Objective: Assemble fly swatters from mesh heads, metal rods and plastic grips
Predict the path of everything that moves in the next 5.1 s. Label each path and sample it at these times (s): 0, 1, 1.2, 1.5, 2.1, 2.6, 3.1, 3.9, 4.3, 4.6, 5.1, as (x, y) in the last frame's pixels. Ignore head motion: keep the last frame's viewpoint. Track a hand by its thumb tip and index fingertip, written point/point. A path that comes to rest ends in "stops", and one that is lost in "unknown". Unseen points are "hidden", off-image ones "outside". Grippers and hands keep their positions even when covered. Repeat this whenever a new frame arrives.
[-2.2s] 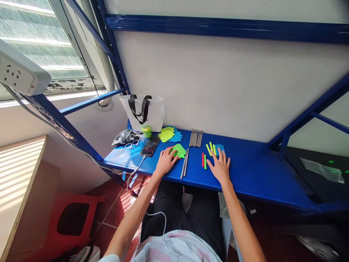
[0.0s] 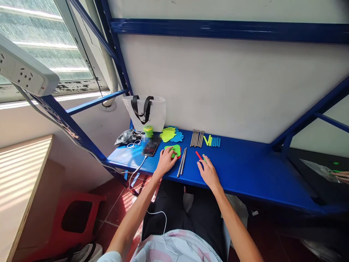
metal rod: (181, 162) (181, 162) (181, 162) (181, 162) (181, 162) (182, 159) (180, 155) (178, 150) stops
red plastic grip: (199, 156) (204, 153) (204, 153) (204, 153) (204, 155) (204, 158) (204, 157) (195, 159) (195, 159) (196, 159) (187, 161)
green plastic grip: hidden hidden hidden hidden (207, 154) (209, 154) (210, 154) hidden hidden hidden (196, 161)
left hand: (176, 155)/(176, 156) (176, 156)/(179, 150) (177, 156)/(180, 151) (177, 156)/(180, 151) (175, 155)/(178, 152) (181, 163)/(176, 165) (180, 156)/(177, 161) (177, 148)/(176, 150) (178, 148)/(177, 150) (179, 150)/(179, 151) (180, 151)/(181, 155)
right hand: (197, 163)/(195, 159) (205, 162)/(203, 155) (205, 162)/(202, 156) (205, 162)/(203, 154) (207, 160)/(204, 156) (207, 160)/(206, 160) (207, 159)/(207, 159) (197, 162)/(195, 160) (200, 161)/(197, 160) (199, 161)/(197, 160) (195, 165)/(193, 165)

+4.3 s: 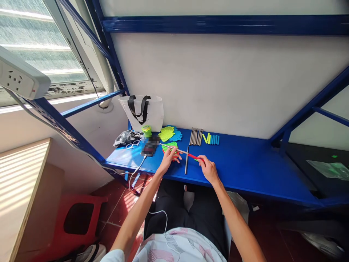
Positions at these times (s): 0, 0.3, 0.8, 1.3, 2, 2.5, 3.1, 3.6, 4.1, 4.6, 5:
metal rod: (174, 148) (175, 149) (175, 150) (181, 152) (191, 152) stops
metal rod: (187, 161) (187, 161) (187, 161) (187, 161) (180, 153) (171, 149) (175, 150) stops
red plastic grip: (195, 158) (195, 157) (186, 160) (189, 168) (197, 168) stops
green plastic grip: hidden hidden (196, 159) (198, 157) (201, 155) (194, 157) stops
left hand: (177, 147)/(177, 149) (178, 149)/(179, 150) (179, 150)/(180, 154) (184, 155)/(181, 159) (183, 154)/(180, 161) (177, 148)/(178, 150) stops
right hand: (199, 159)/(196, 158) (199, 160)/(196, 158) (195, 163)/(193, 163) (196, 162)/(192, 161) (205, 157)/(206, 160) (199, 160)/(199, 160) (200, 159)/(201, 159) (203, 159)/(200, 160) stops

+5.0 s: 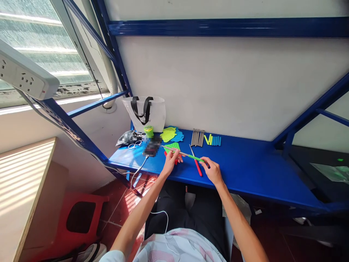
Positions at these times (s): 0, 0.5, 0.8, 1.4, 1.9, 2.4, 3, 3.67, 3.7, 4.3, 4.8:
metal rod: (193, 153) (193, 153) (193, 153) (190, 155) (185, 154) (187, 153) stops
metal rod: (178, 151) (180, 151) (185, 152) (192, 152) stops
red plastic grip: (199, 169) (199, 169) (199, 169) (195, 169) (190, 171) (187, 168) stops
green plastic grip: (196, 158) (194, 161) (196, 162) (200, 165) (192, 169) stops
left hand: (179, 149)/(179, 152) (187, 156)/(189, 158) (192, 162)/(194, 160) (196, 169)/(195, 164) (189, 160)/(188, 159) (182, 155)/(184, 153) stops
right hand: (200, 162)/(199, 160) (198, 165)/(195, 162) (198, 164)/(196, 164) (198, 164)/(196, 161) (197, 166)/(191, 163) (201, 162)/(195, 160) (202, 163)/(198, 159) stops

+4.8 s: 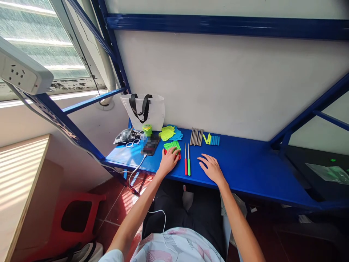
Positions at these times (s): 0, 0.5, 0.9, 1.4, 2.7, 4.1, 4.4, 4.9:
green mesh swatter head: (172, 146) (174, 147) (179, 150) (180, 151) (178, 149) (171, 144) (172, 141) (177, 142)
metal rod: (189, 152) (189, 152) (189, 152) (189, 152) (193, 151) (191, 153) (194, 150) (198, 150)
green plastic grip: (189, 167) (189, 167) (189, 167) (189, 167) (199, 164) (207, 158) (209, 158) (213, 158)
left hand: (178, 154)/(181, 151) (179, 155)/(180, 149) (180, 155)/(181, 152) (180, 155)/(177, 147) (179, 154)/(176, 143) (171, 146)/(165, 139) (173, 147)/(167, 137) (179, 148)/(170, 138)
right hand: (201, 162)/(197, 158) (200, 162)/(197, 159) (200, 162)/(197, 158) (193, 167)/(186, 161) (198, 160)/(198, 160) (205, 157)/(203, 157) (206, 157)/(204, 156) (210, 157)/(207, 156)

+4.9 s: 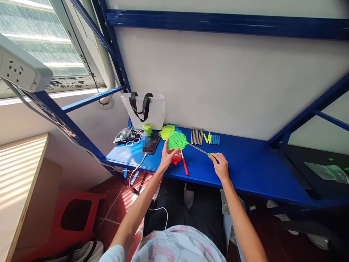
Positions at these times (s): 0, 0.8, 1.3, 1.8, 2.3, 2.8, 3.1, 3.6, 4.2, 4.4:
green mesh swatter head: (177, 140) (178, 143) (177, 143) (177, 144) (181, 144) (183, 145) (182, 145) (182, 146) (179, 137) (185, 138)
green plastic grip: (213, 157) (216, 156) (218, 158) (220, 159) (222, 161) (223, 163) (222, 163) (221, 164) (203, 162) (203, 162)
left hand: (179, 147)/(171, 136) (180, 150)/(172, 138) (180, 150)/(170, 139) (181, 151)/(171, 139) (182, 152)/(173, 139) (183, 153)/(175, 139) (183, 152)/(175, 139) (181, 151)/(175, 139) (176, 146)/(167, 136) (181, 150)/(178, 144)
right hand: (210, 156)/(207, 155) (212, 155)/(208, 153) (211, 156)/(208, 153) (208, 155)/(204, 152) (203, 155)/(200, 151) (202, 155)/(199, 152) (200, 156)/(199, 151) (200, 156)/(196, 152) (199, 159)/(201, 163) (199, 158)/(201, 164)

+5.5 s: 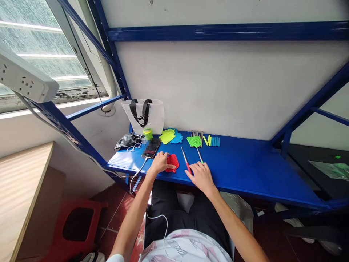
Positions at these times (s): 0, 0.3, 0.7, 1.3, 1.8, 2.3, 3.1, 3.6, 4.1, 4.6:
red mesh swatter head: (172, 163) (171, 164) (169, 160) (169, 164) (175, 152) (179, 152) (181, 153) (184, 154) (185, 155) (187, 159)
metal rod: (184, 155) (185, 157) (184, 159) (209, 148) (198, 154) (197, 157) (198, 159) (200, 161) (201, 161) (202, 165)
red plastic grip: (189, 168) (190, 170) (191, 170) (220, 158) (213, 161) (221, 165) (226, 169) (227, 169) (227, 171) (226, 172)
left hand: (176, 167)/(169, 156) (175, 166)/(167, 158) (172, 165)/(167, 156) (173, 173)/(166, 159) (176, 150)/(172, 146) (178, 152)/(175, 146) (180, 152)/(178, 147) (181, 154)/(178, 146) (183, 157)/(180, 150) (185, 160)/(183, 157)
right hand: (186, 170)/(188, 169) (191, 170)/(192, 171) (190, 169)/(193, 170) (215, 154)/(213, 153) (204, 158)/(201, 155) (202, 159)/(198, 155) (202, 160)/(199, 157) (201, 161)/(199, 160) (200, 162)/(198, 160) (199, 164)/(197, 165)

